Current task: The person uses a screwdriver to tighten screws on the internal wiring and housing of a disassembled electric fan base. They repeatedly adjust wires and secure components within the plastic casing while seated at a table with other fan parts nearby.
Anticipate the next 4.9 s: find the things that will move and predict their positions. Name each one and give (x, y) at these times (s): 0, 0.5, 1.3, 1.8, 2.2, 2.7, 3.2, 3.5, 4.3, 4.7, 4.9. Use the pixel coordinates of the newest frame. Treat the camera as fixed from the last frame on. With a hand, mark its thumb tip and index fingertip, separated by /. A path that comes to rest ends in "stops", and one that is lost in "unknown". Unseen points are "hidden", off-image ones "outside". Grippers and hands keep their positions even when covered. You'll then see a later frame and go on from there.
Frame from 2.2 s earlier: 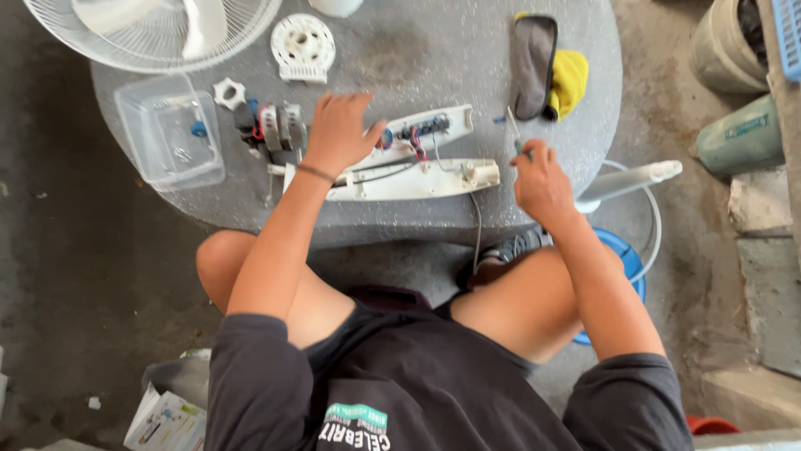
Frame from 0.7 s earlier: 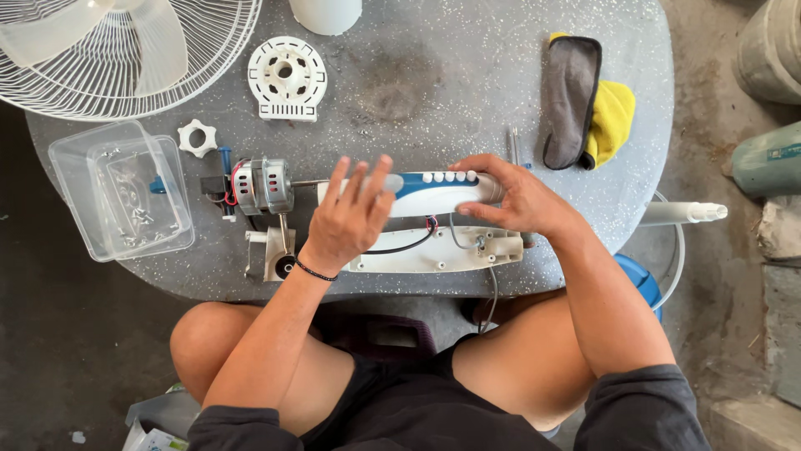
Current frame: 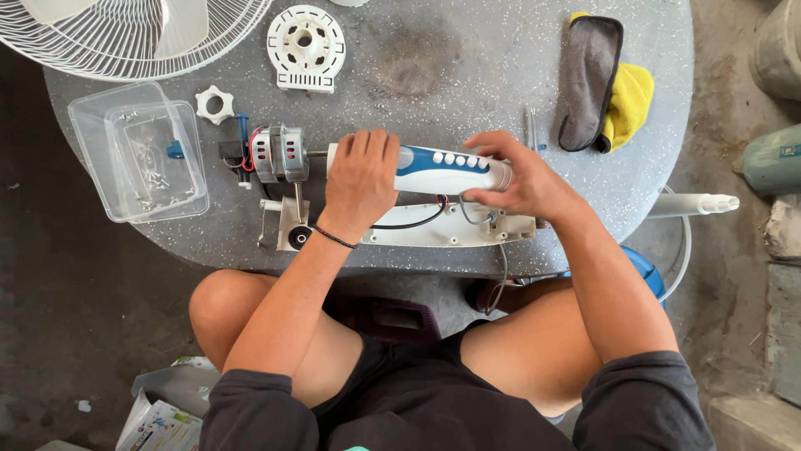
left hand: (386, 164)/(390, 145) (379, 172)/(384, 154) (377, 164)/(384, 154) (376, 166)/(384, 153) (376, 171)/(382, 157) (375, 170)/(382, 156) (374, 170)/(380, 158) (376, 173)/(383, 159) (384, 178)/(388, 160) (386, 181)/(389, 161) (401, 184)/(389, 164)
right hand: (470, 198)/(474, 147) (477, 195)/(481, 147) (467, 201)/(447, 160) (486, 195)/(488, 155) (484, 200)/(485, 146) (483, 198)/(475, 157) (485, 195)/(485, 152) (472, 199)/(468, 149) (485, 196)/(491, 146) (486, 195)/(490, 158) (499, 186)/(510, 128)

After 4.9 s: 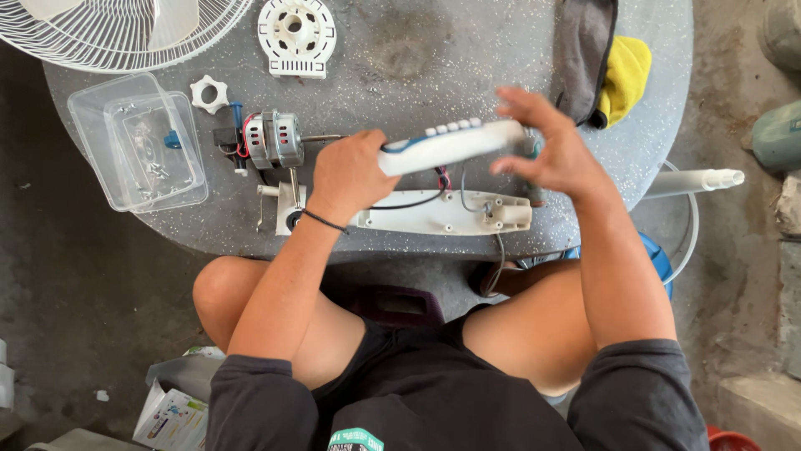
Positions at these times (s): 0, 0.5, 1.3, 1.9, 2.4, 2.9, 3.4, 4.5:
white and blue fan control panel housing: (428, 150) (407, 160) (410, 159) stops
green-handled screwdriver: (533, 145) (540, 144) (442, 220) (439, 217) (437, 215) stops
left hand: (396, 170)/(383, 150) (389, 164)/(368, 164) (399, 165)/(386, 157) stops
right hand: (492, 166)/(500, 107) (535, 168)/(561, 155) (453, 242)/(458, 220) (451, 238)/(454, 215) (452, 237)/(448, 213) (458, 239)/(444, 212) (454, 240)/(441, 210) (445, 232)/(438, 205)

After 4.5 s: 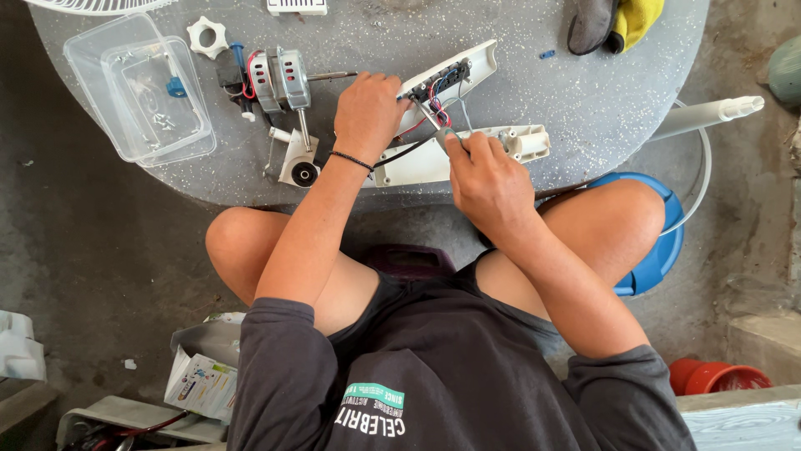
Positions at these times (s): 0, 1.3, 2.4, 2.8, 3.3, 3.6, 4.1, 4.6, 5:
white and blue fan control panel housing: (417, 91) (426, 101) (424, 94) (423, 97) (424, 94) (424, 93) (425, 92) (434, 94) (418, 108)
green-handled screwdriver: (447, 135) (576, 98) (537, 37) (537, 37) (537, 37) (537, 37) (537, 37) (537, 37) (545, 72)
left hand: (409, 105)/(395, 98) (419, 110)/(404, 99) (401, 87)/(409, 68) (404, 86)/(410, 65) (404, 77)/(409, 59) (408, 78)/(410, 61) (401, 73)/(406, 58) (414, 106)/(406, 93) (407, 108)/(395, 104)
right hand: (456, 165)/(449, 134) (583, 122)/(591, 113) (477, 117)/(476, 71) (478, 123)/(475, 77) (480, 122)/(487, 71) (476, 126)/(462, 75) (480, 120)/(493, 72) (490, 72)/(503, 42) (531, 113)/(560, 97)

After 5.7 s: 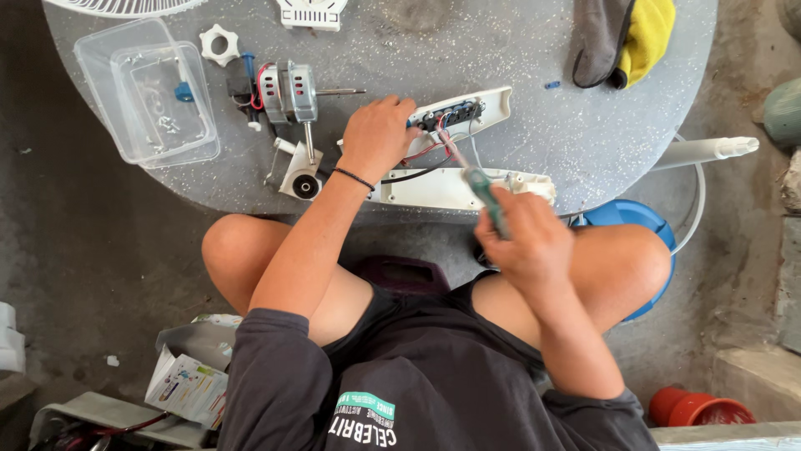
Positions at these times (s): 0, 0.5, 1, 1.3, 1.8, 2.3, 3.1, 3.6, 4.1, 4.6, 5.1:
green-handled screwdriver: (473, 177) (447, 180) (448, 178) (446, 175) (447, 169) (448, 170) (521, 148) (520, 146) (516, 140) (519, 140) (596, 104)
right hand: (490, 208)/(497, 187) (464, 202)/(469, 183) (465, 202)/(470, 184) (463, 205)/(458, 180) (455, 200)/(462, 169) (459, 201)/(461, 175) (530, 175)/(535, 155) (529, 174)/(532, 148) (522, 162)/(535, 141) (524, 159)/(537, 141) (597, 141)/(618, 110)

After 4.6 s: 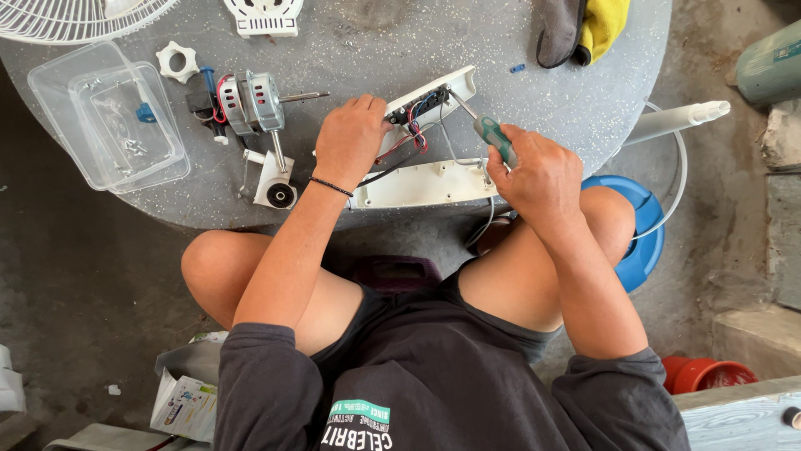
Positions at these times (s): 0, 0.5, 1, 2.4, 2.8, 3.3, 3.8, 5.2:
white and blue fan control panel housing: (398, 120) (398, 123) (376, 135) stops
green-handled screwdriver: (486, 127) (558, 83) (504, 97) (476, 116) stops
clear plastic container with screws: (106, 115) (106, 115) (106, 115) (106, 115) (106, 115) (106, 115) (93, 137) (126, 158)
left hand: (391, 129)/(378, 118) (386, 137)/(375, 102) (273, 118)/(261, 112) outside outside outside outside (49, 166)/(53, 169)
right hand: (492, 145)/(503, 126) (562, 120)/(580, 88) (511, 135)/(524, 100) (508, 89)/(513, 84) (368, 60)/(357, 36) (326, 53)/(313, 37) (323, 61)/(315, 49) (321, 55)/(312, 52)

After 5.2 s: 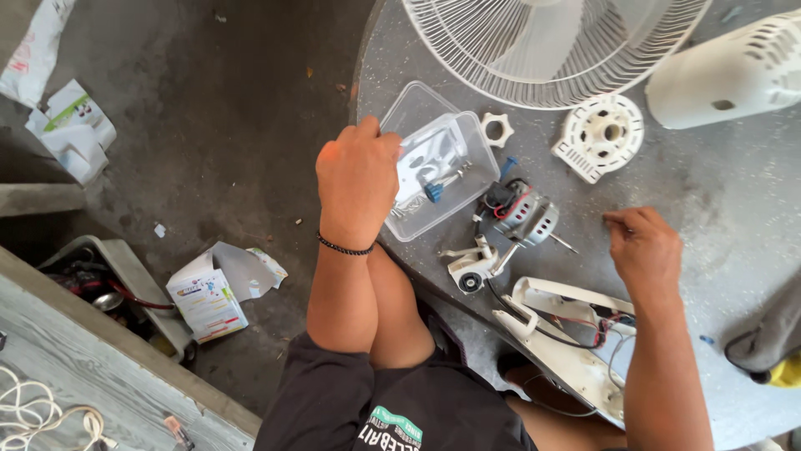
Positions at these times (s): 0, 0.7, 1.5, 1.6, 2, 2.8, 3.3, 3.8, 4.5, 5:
clear plastic container with screws: (432, 175) (511, 201) (717, 251) (718, 252) (752, 262) stops
small silver screw: hidden hidden hidden hidden (601, 227) (649, 247) (603, 263) (599, 280) (605, 293) hidden
left hand: (396, 151)/(395, 154) (474, 146)/(474, 152) (709, 205)/(707, 203) (710, 207)/(708, 206) (594, 233)/(601, 223) (642, 247)/(644, 242) (591, 261)/(605, 259) (589, 279)/(601, 279) (597, 294)/(613, 287) (587, 211)/(601, 202)
right hand: (613, 222)/(609, 215) (682, 300)/(698, 287) (789, 390)/outside (786, 387)/outside (765, 373)/(779, 377) (766, 373)/(779, 378) (760, 365)/(774, 369) (759, 365)/(765, 370) (738, 365)/(750, 369) (740, 368)/(754, 372)

